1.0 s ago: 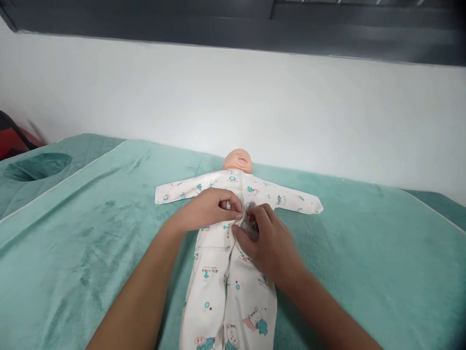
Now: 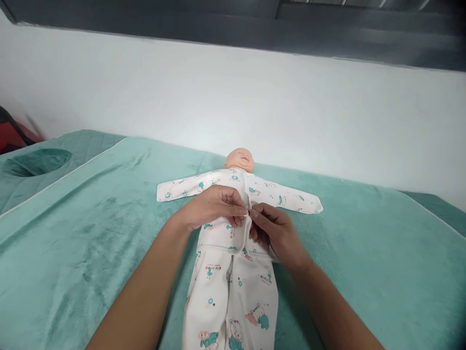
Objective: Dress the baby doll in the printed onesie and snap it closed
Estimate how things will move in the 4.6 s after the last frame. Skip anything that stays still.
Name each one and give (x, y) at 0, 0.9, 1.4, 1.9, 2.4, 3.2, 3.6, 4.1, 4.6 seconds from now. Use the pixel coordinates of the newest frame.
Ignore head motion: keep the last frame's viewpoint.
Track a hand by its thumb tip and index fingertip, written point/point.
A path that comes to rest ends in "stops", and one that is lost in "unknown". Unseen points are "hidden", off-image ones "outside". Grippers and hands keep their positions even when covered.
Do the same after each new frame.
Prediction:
left hand: (250, 212)/(246, 214) (254, 212)/(245, 214) (251, 217)/(241, 215) (237, 216)/(241, 213) (240, 215)/(243, 210) (243, 214)/(246, 211) (248, 210)/(254, 208) (247, 218)/(241, 226) (183, 195)/(191, 180)
right hand: (252, 209)/(252, 224) (255, 216)/(252, 226) (245, 221)/(250, 217) (247, 220)/(252, 216) (249, 216)/(252, 212) (251, 216)/(253, 214) (250, 215)/(254, 214) (234, 261)/(246, 249) (265, 212)/(266, 218)

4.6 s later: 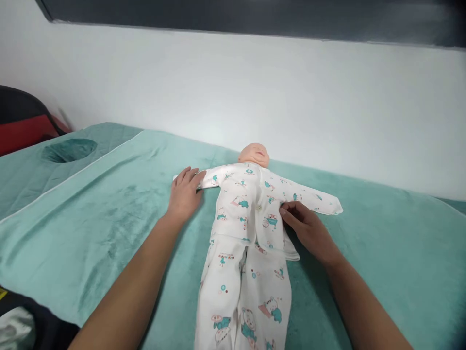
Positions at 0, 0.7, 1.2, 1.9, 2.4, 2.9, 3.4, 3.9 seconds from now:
white printed baby onesie: (249, 235) (247, 250) (266, 342) (252, 277) (247, 260) (246, 265) (243, 256) (243, 257)
left hand: (197, 187)/(205, 172) (209, 328)/(216, 295) outside (227, 287)/(226, 246) (225, 278)/(226, 245) (217, 242)/(214, 254) (215, 229)/(211, 242) (206, 234)/(207, 234)
right hand: (281, 207)/(281, 214) outside outside (283, 301)/(294, 253) (262, 295)/(265, 255) (255, 271)/(248, 245) (218, 213)/(224, 189) (217, 282)/(210, 247)

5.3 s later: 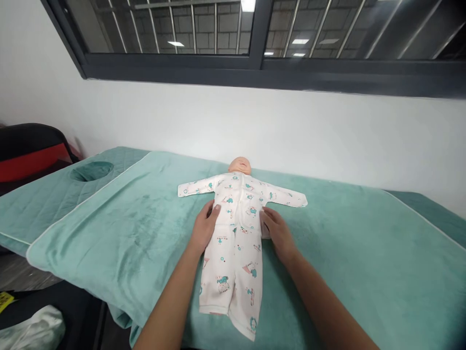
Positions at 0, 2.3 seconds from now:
white printed baby onesie: (237, 227) (242, 217)
crumpled white garment: (35, 332) (180, 229)
left hand: (219, 206)/(218, 200) (146, 244)/(149, 216)
right hand: (261, 212)/(259, 209) (166, 288)/(185, 208)

